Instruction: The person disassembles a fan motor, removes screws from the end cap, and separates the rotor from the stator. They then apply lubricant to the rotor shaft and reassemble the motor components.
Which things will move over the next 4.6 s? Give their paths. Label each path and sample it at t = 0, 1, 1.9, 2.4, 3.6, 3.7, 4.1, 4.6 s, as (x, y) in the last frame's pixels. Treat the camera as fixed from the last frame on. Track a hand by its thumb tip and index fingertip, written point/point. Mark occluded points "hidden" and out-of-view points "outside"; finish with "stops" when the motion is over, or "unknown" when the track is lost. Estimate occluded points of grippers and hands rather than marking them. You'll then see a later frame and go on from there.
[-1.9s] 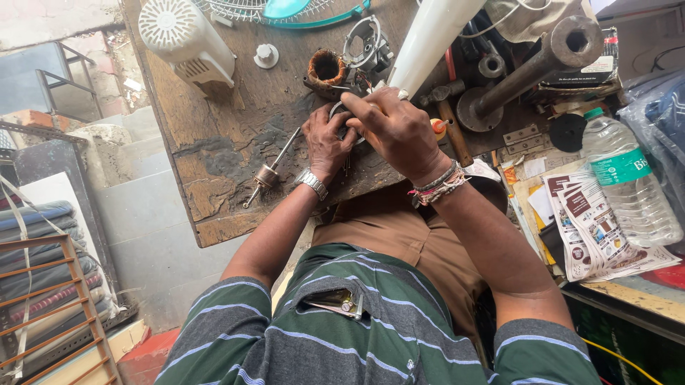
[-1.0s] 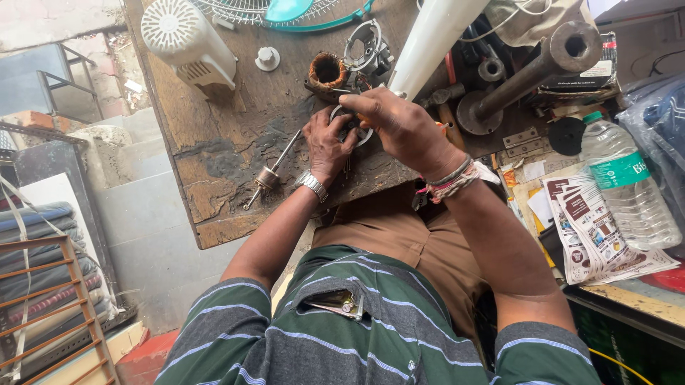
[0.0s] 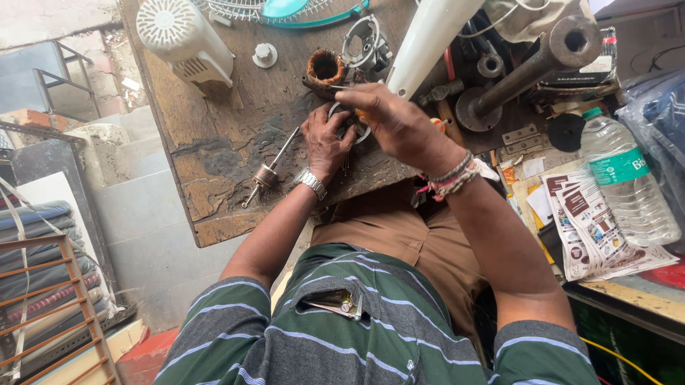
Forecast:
orange-handled screwdriver: (361, 112) (372, 102) (367, 104) (384, 106) (368, 119) (369, 117) (380, 108) (401, 103)
left hand: (354, 129)/(346, 113) (353, 128)/(347, 113) (353, 128)/(347, 112) (367, 141)/(343, 101) (366, 140)/(337, 95) stops
right hand: (366, 116)/(343, 96) (358, 112)/(364, 72) (354, 109)/(362, 74) (372, 115)/(386, 82) (356, 126)/(363, 95) (358, 124)/(365, 94) (366, 116)/(377, 83) (390, 109)/(408, 74)

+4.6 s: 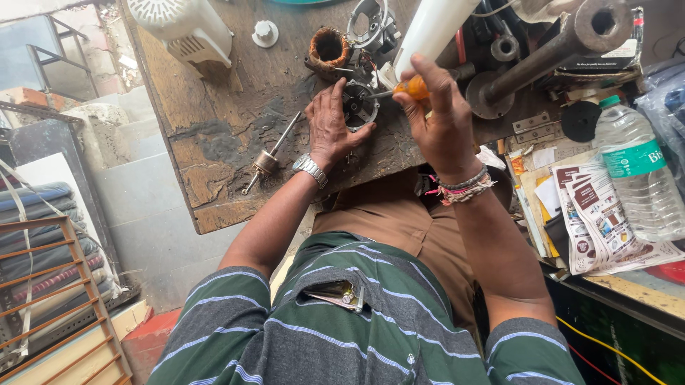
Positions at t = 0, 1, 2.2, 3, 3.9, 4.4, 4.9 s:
orange-handled screwdriver: (407, 89) (382, 95) (360, 97) (380, 85) (584, 182) (572, 175) (526, 183)
right hand: (395, 95)/(415, 56) (376, 103)/(382, 74) (348, 96)/(350, 56) (359, 90)/(376, 46) (586, 183)/(646, 187) (576, 179)/(620, 187) (535, 201)/(590, 200)

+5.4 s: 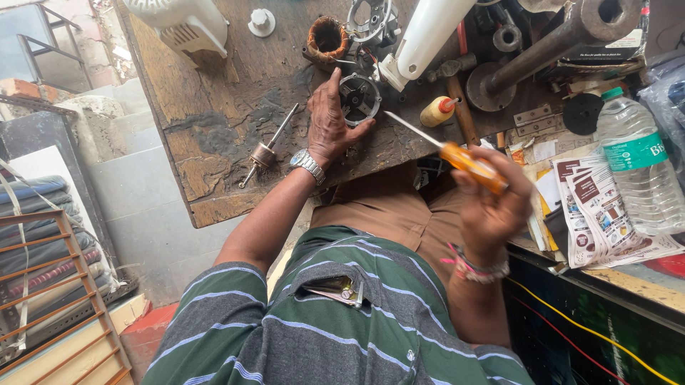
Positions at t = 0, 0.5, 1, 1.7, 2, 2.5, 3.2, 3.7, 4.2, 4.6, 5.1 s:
orange-handled screwdriver: (454, 155) (397, 122) (359, 97) (338, 77) (341, 87) (483, 155) (570, 132) (534, 110) stops
small oil bottle with red nozzle: (439, 111) (439, 111) (439, 111) (439, 111) (439, 111) (439, 111) (439, 111) (439, 111) (448, 107) (569, 94) (562, 89)
round metal motor end cap: (358, 98) (358, 99) (353, 103) (351, 110) (350, 112) (355, 99) stops
right hand: (458, 173)/(495, 160) (398, 135)/(418, 116) (351, 108)/(351, 67) (340, 84)/(320, 46) (337, 100)/(325, 54) (475, 160)/(512, 132) (569, 145)/(590, 144) (525, 141)/(537, 124) (429, 119)/(459, 96) (546, 105)/(590, 85) (474, 127)/(488, 116)

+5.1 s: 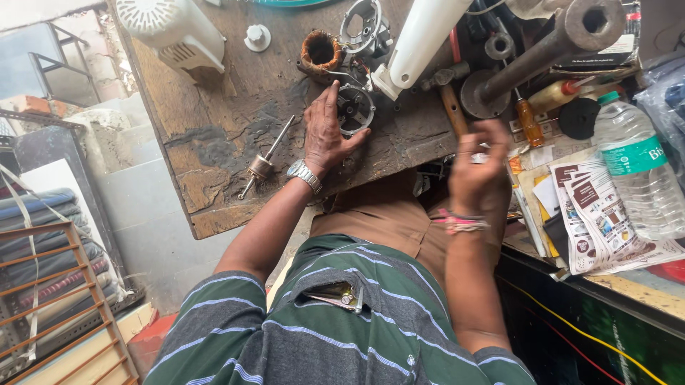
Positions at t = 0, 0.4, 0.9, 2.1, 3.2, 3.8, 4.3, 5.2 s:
copper-wound stator: (320, 53) (320, 53) (320, 53) (320, 53) (320, 53) (320, 53) (322, 46) (339, 58)
rear motor cap with gearbox: (364, 28) (364, 28) (364, 28) (364, 28) (364, 28) (364, 28) (362, 20) (394, 36)
left hand: (365, 133)/(334, 81) (360, 123)/(331, 91) (330, 108)/(329, 102) (332, 110)/(325, 92) (332, 107)/(322, 88) (317, 75)/(297, 6) (317, 80)/(323, 5) (349, 48)/(359, 32)
right hand: (468, 134)/(481, 123) (388, 147)/(388, 137) (386, 149)/(386, 142) (386, 150)/(386, 145) (417, 107)/(426, 93) (381, 57)/(379, 17) (372, 48)/(368, 22) (390, 74)/(398, 62)

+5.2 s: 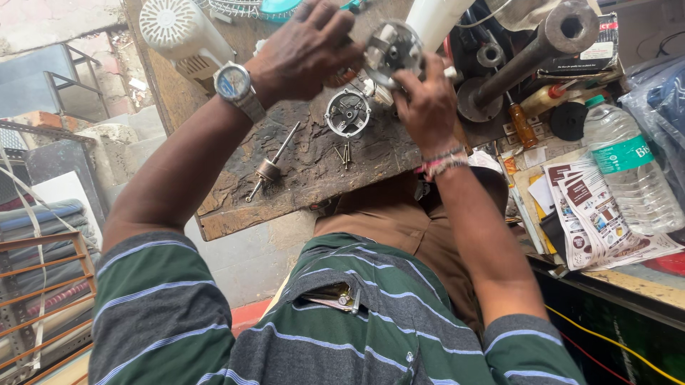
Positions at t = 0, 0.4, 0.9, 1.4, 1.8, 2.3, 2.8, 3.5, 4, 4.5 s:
copper-wound stator: (340, 73) (388, 147) (391, 161) (376, 153) (377, 153) (373, 151) (383, 157) (383, 156) (388, 162) (435, 114)
rear motor cap with gearbox: (393, 51) (429, 127) (426, 132) (410, 119) (410, 119) (410, 119) (423, 128) (425, 134) (426, 130) (505, 53)
round metal motor end cap: (348, 113) (348, 113) (348, 113) (348, 113) (348, 113) (353, 116) (348, 114) (351, 128) (351, 125) outside
white and turquoise fan stand: (437, 19) (437, 19) (437, 19) (437, 19) (437, 19) (437, 19) (437, 19) (424, 48) (426, 39) outside
left hand: (350, 63)/(359, 48) (386, 160)/(392, 127) (391, 178)/(381, 143) (369, 163)/(360, 138) (334, 139)/(331, 121) (348, 110)/(346, 90) (331, 121)/(320, 104) (382, 106)/(390, 60) (383, 101)/(385, 72) (400, 24)/outside
right hand: (389, 87)/(397, 75) (421, 160)/(426, 146) (423, 169)/(427, 149) (428, 122)/(436, 99) (390, 187)/(383, 157) (390, 165)/(386, 157) (394, 174)/(391, 159) (392, 178)/(390, 160) (398, 176)/(396, 166) (444, 143)/(453, 125)

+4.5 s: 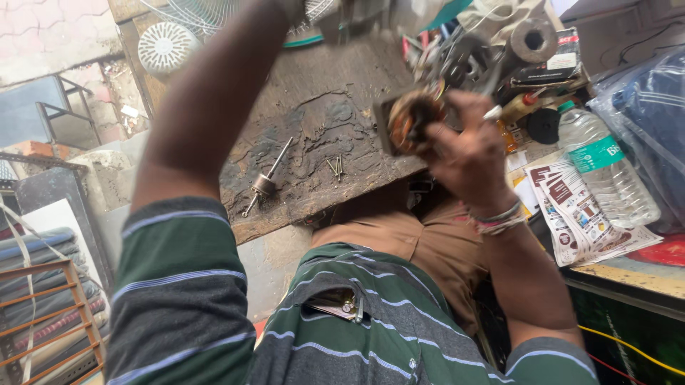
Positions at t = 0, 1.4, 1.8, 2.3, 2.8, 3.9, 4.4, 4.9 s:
copper-wound stator: (410, 122) (386, 109) (383, 110) (377, 110) (350, 112) (352, 105) (360, 106) (407, 64)
rear motor cap with gearbox: (467, 64) (439, 56) (437, 57) (428, 54) (417, 63) (390, 69) (396, 72) (456, 37)
round metal motor end cap: (359, 19) outside outside outside stops
white and turquoise fan stand: (423, 13) (326, 82) (319, 87) (313, 79) stops
left hand: (375, 44)/(370, 23) outside outside (334, 100)/(309, 61) (320, 117)/(348, 80) (305, 86)/(343, 57) (318, 85)/(349, 55) (374, 75)/(355, 14)
right hand: (422, 150)/(428, 132) (396, 145)/(396, 116) (388, 150)/(395, 115) (390, 146)/(389, 116) (391, 141)/(397, 72) (386, 136)/(392, 82) (400, 123)/(407, 93) (400, 108)/(443, 34)

